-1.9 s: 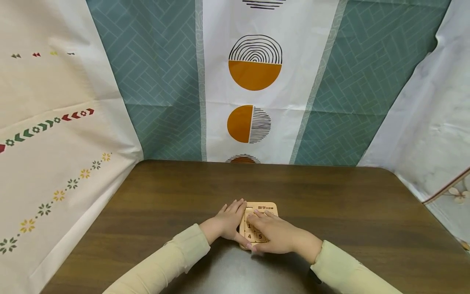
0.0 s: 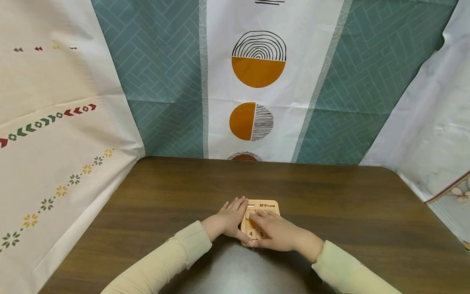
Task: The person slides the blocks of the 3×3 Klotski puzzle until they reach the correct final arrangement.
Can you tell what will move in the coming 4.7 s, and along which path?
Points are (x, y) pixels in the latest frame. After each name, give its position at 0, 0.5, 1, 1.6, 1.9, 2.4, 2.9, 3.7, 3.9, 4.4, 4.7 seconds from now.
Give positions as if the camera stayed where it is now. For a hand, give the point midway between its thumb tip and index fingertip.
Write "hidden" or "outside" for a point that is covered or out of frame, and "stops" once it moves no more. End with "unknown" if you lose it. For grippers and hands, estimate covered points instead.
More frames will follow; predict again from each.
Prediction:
wooden number 4 tile: (251, 234) (251, 234) (251, 234) (251, 234) (251, 234) (251, 234) (251, 234) (251, 234) (251, 234) (251, 223) (251, 223)
right hand: (248, 230) (253, 251) (260, 259) (260, 258) (253, 260) (256, 261) (262, 255) (254, 257) (254, 257) (253, 245) (256, 246)

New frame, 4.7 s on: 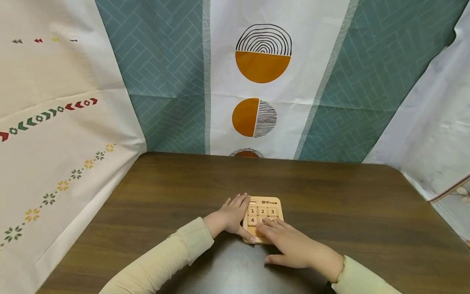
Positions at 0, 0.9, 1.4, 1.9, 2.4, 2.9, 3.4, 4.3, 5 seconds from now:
wooden number 8 tile: (263, 220) (263, 220) (264, 221) (265, 231) stops
wooden number 6 tile: (273, 220) (273, 220) (273, 220) (273, 220) (273, 220) (272, 221) (264, 220) stops
right hand: (258, 243) (258, 253) (262, 240) (264, 252) (270, 245) (269, 240) (262, 239) (265, 235) (270, 244)

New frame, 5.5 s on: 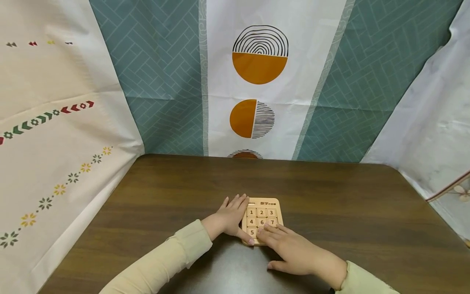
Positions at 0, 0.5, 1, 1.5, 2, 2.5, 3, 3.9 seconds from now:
wooden number 4 tile: (251, 222) (251, 222) (251, 222) (251, 222) (251, 222) (251, 224) (251, 232) (252, 232)
wooden number 5 tile: (252, 232) (252, 232) (252, 232) (254, 231) (263, 232) hidden hidden (261, 232)
right hand: (259, 250) (265, 250) (262, 250) (257, 251) (262, 249) (251, 245) (254, 249) (257, 251)

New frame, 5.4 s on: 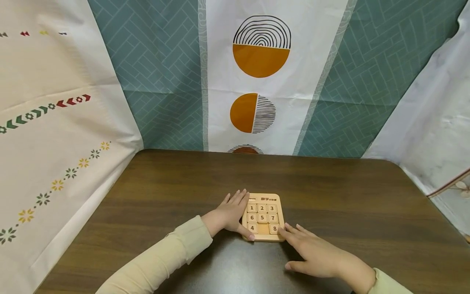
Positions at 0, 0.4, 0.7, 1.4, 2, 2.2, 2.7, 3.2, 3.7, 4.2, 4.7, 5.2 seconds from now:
wooden number 4 tile: (252, 228) (252, 228) (252, 228) (252, 228) (252, 228) (252, 228) (252, 228) (252, 228) (252, 228) (253, 228) (263, 228) hidden
wooden number 5 tile: (262, 218) (262, 218) (262, 218) (262, 218) (262, 218) (263, 218) (273, 219) stops
wooden number 8 tile: (275, 229) (275, 229) (268, 229) (264, 229) (264, 229) (264, 229) (264, 229) (264, 228) (262, 220) stops

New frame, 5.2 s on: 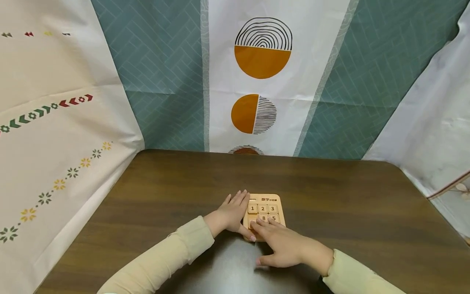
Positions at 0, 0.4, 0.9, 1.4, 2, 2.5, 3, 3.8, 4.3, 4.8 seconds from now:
wooden number 4 tile: hidden hidden hidden (264, 229) (264, 224) (263, 218) stops
wooden number 8 tile: (264, 218) (263, 219) (257, 218) (252, 218) stops
wooden number 7 tile: hidden hidden hidden hidden hidden (275, 228) (274, 229) (264, 228) stops
right hand: (250, 242) (256, 239) (252, 236) (262, 237) (263, 246) (273, 241) (275, 243) (268, 239) (255, 242) (254, 249)

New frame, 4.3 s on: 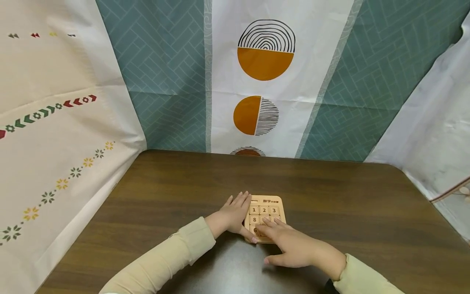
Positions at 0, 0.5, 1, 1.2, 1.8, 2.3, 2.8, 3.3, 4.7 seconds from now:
wooden number 4 tile: (264, 220) (264, 220) (264, 220) (264, 220) (264, 220) (264, 220) (264, 220) hidden (255, 220)
wooden number 8 tile: (254, 220) (254, 220) (254, 220) (254, 220) (254, 220) (254, 220) (254, 220) (254, 220) (255, 230)
right hand: (257, 244) (256, 250) (265, 247) (271, 248) (252, 247) (264, 249) (253, 248) (253, 236) (249, 234)

